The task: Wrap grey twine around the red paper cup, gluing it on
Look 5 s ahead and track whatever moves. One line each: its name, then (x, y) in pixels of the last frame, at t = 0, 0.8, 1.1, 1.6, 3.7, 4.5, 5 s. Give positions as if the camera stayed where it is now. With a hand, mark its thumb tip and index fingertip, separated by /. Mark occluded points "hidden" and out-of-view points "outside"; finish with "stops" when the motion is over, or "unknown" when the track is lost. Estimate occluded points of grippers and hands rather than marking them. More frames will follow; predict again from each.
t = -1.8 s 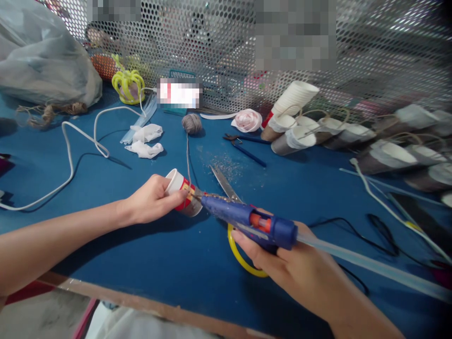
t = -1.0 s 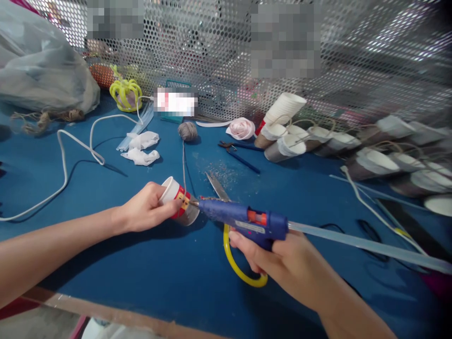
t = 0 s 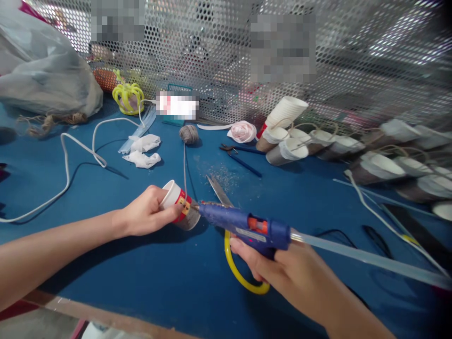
red paper cup: (182, 207) (181, 206) (182, 207) (183, 208) (181, 197) (180, 207) (185, 213)
blue hot glue gun: (247, 227) (246, 238) (246, 217) (243, 212) hidden hidden (269, 194)
grey twine strand: (185, 172) (185, 172) (185, 172) (185, 172) (185, 172) (211, 178) (203, 172)
left hand: (181, 208)/(171, 221) (183, 206)/(186, 221) (181, 210)/(171, 220) (181, 212)/(174, 225) (179, 203)/(160, 217) (181, 197)/(177, 209) (182, 210)/(168, 228)
right hand: (233, 241)/(254, 269) (233, 250)/(238, 256) (234, 232)/(261, 266) (232, 225)/(243, 244) unknown

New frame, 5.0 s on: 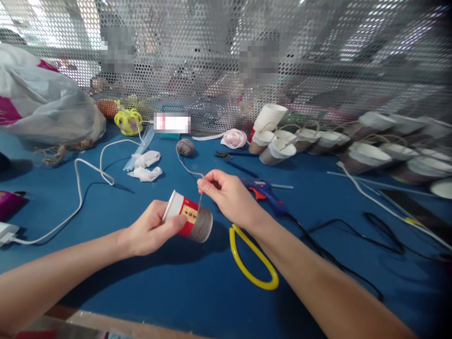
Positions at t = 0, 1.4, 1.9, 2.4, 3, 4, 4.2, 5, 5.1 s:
red paper cup: (189, 218) (181, 200) (181, 209) (179, 208) (184, 217) (183, 211) stops
blue hot glue gun: (263, 193) (263, 193) (263, 193) (263, 193) hidden (252, 195) (246, 216) (234, 225) (235, 227)
grey twine strand: (201, 179) (178, 176) stops
left hand: (186, 215)/(175, 233) (180, 192)/(189, 193) (181, 186)/(186, 197) (186, 195)/(183, 207) (191, 205)/(181, 223) (183, 200)/(173, 217) (184, 198)/(178, 217) stops
right hand: (198, 179)/(202, 190) (188, 204)/(190, 192) (191, 226)/(194, 194) (197, 216)/(195, 196) (228, 179)/(231, 179) (241, 212)/(235, 211) (235, 230)/(236, 232) (229, 231)/(228, 239) (230, 230)/(229, 242)

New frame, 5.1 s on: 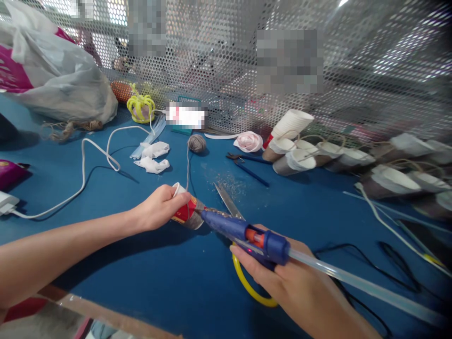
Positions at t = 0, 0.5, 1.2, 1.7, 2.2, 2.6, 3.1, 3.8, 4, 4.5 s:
blue hot glue gun: (247, 237) (251, 237) (241, 242) (250, 226) (252, 230) (253, 226) (250, 220) (250, 225) (251, 227) (252, 234)
left hand: (190, 195)/(180, 213) (190, 195)/(188, 211) (191, 194)/(191, 209) (190, 199)/(181, 217) (190, 199)/(177, 218) (190, 202)/(180, 221) (190, 202)/(178, 221) (190, 202)/(180, 222) (190, 201)/(179, 221) (189, 201)/(176, 219)
right hand: (240, 240)/(235, 251) (242, 244)/(236, 249) (239, 241)/(233, 252) (247, 246)/(233, 245) (241, 247)/(269, 283) (237, 235)/(271, 270) (237, 231)/(269, 268) (237, 236)/(262, 266) (238, 237)/(271, 278) (248, 252)/(240, 268)

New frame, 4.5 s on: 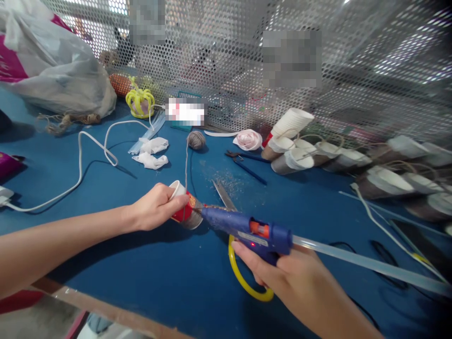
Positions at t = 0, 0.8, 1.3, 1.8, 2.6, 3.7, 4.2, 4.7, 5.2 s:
blue hot glue gun: (249, 231) (235, 246) (245, 236) (245, 212) (248, 223) (247, 215) (239, 203) (276, 179) (276, 195)
left hand: (188, 197)/(173, 215) (187, 191)/(182, 209) (188, 194)/(178, 213) (188, 198)/(175, 216) (188, 196)/(174, 214) (187, 201)/(173, 218) (186, 204)/(169, 218) (182, 211)/(168, 227) (183, 222)/(171, 236)
right hand: (244, 248)/(236, 263) (233, 249)/(232, 258) (239, 243)/(235, 249) (232, 224)/(260, 258) (236, 237)/(254, 268) (233, 228)/(254, 258) (228, 217)/(237, 236) (265, 184)/(264, 192) (219, 177)/(210, 198)

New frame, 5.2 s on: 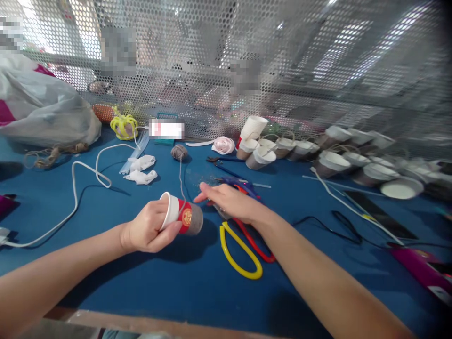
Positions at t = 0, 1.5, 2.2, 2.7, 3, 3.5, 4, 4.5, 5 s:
red paper cup: (182, 215) (178, 216) (183, 217) (183, 217) (183, 217) (184, 220) (183, 221) (181, 209) (176, 205)
grey twine strand: (181, 180) (193, 186) (189, 189) (184, 187) (183, 188) (182, 189) (183, 188) (178, 178) (178, 178)
left hand: (177, 223)/(169, 237) (181, 197)/(177, 212) (181, 206)/(172, 226) (178, 214)/(164, 231) (177, 218)/(166, 234) (177, 226)/(165, 240) (176, 227)/(164, 241) (175, 220)/(169, 233) (180, 192)/(181, 202)
right hand: (201, 182)/(199, 201) (194, 185)/(193, 184) (190, 188)/(189, 188) (188, 194)/(185, 194) (188, 195)/(184, 195) (186, 197)/(183, 196) (188, 195)/(185, 195) (192, 179)/(185, 183) (184, 218)/(184, 193)

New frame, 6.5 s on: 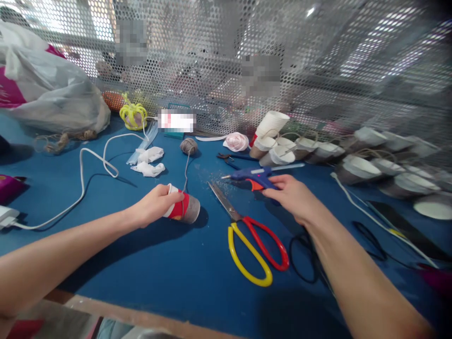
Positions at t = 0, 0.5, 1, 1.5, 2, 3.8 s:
blue hot glue gun: (256, 178) (241, 218) (232, 227) (229, 234) (231, 232) (237, 220)
left hand: (183, 195)/(175, 207) (184, 193)/(180, 203) (184, 194)/(181, 203) (184, 194)/(183, 203) (184, 195)/(186, 205) (185, 198)/(183, 208)
right hand: (259, 188)/(262, 179) (227, 230)/(226, 228) (226, 229)/(224, 237) (226, 236)/(227, 240) (227, 235)/(229, 241) (230, 221)/(228, 230)

